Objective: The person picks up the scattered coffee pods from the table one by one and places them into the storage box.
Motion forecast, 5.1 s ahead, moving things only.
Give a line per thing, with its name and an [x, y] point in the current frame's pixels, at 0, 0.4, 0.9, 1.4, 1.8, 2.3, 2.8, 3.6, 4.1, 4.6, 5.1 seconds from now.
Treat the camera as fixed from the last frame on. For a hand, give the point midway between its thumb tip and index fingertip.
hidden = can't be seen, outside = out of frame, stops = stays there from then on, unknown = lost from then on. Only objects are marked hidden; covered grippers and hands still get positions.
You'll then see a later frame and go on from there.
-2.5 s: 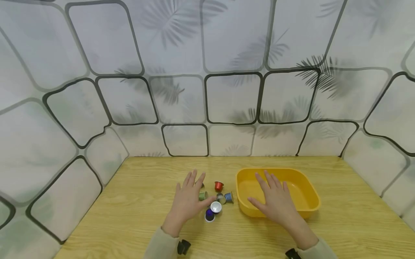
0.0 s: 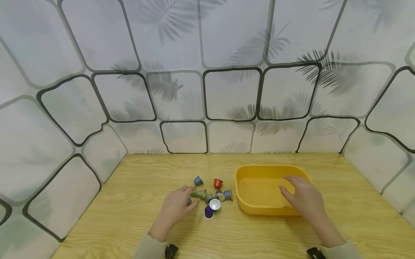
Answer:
right hand: [282, 183] [285, 183] [288, 184] [290, 186] [293, 186] [296, 188] [298, 189] stops

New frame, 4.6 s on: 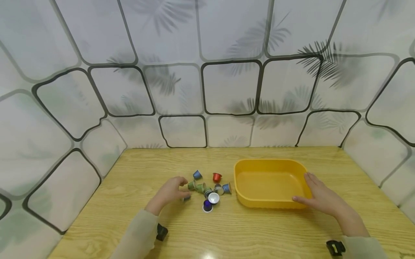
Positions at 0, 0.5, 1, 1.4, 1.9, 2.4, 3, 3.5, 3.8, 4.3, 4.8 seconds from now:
dark grey-blue coffee pod: [186, 197] [186, 197] [186, 197] [186, 195] [186, 195] [187, 192] [190, 183] [194, 178] [199, 177] [209, 177] [222, 177]
left hand: [190, 188] [189, 192] [188, 194] [187, 195] [186, 196] [187, 193] [189, 184] [194, 180] [198, 178] [208, 178] [220, 177]

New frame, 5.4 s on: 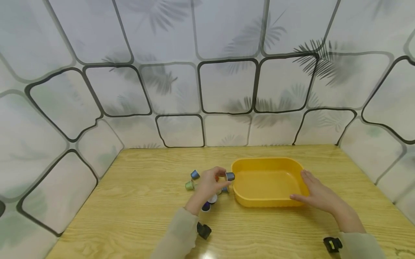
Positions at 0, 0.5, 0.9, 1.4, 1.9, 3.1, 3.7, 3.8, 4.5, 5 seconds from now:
dark grey-blue coffee pod: [230, 176] [237, 178] [242, 178] [248, 179] [255, 181] [275, 181] [286, 183] [287, 183] [292, 183] [289, 188]
left hand: [229, 176] [236, 177] [242, 179] [247, 180] [254, 181] [275, 183] [284, 183] [286, 183] [291, 184] [287, 191]

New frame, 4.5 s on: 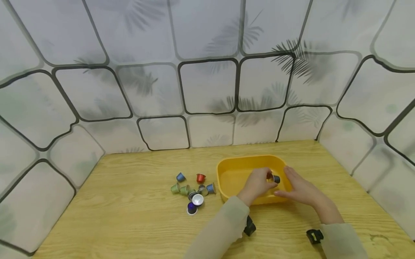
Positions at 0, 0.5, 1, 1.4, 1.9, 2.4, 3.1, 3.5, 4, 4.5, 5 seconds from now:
dark grey-blue coffee pod: [276, 179] [273, 185] [273, 188] stops
left hand: [275, 180] [271, 187] stops

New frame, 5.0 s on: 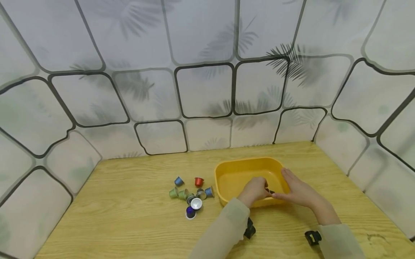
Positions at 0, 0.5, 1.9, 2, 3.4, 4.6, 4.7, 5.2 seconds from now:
left hand: [270, 191] [270, 191] [266, 174] [265, 173] [218, 177] [214, 180] [214, 181] [215, 187]

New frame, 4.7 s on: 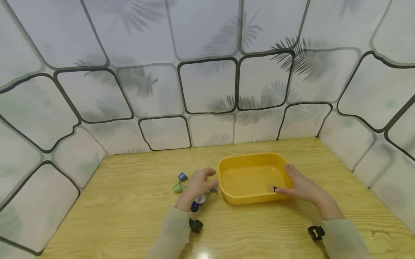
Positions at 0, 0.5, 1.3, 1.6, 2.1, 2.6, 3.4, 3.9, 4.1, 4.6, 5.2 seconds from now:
blue coffee pod: [213, 189] [213, 189] [212, 188] [211, 189] [211, 189] [210, 184] [205, 175] [204, 171] stops
left hand: [217, 176] [218, 183] [216, 187] [215, 190] [215, 190] [214, 184] [208, 174] [207, 170] stops

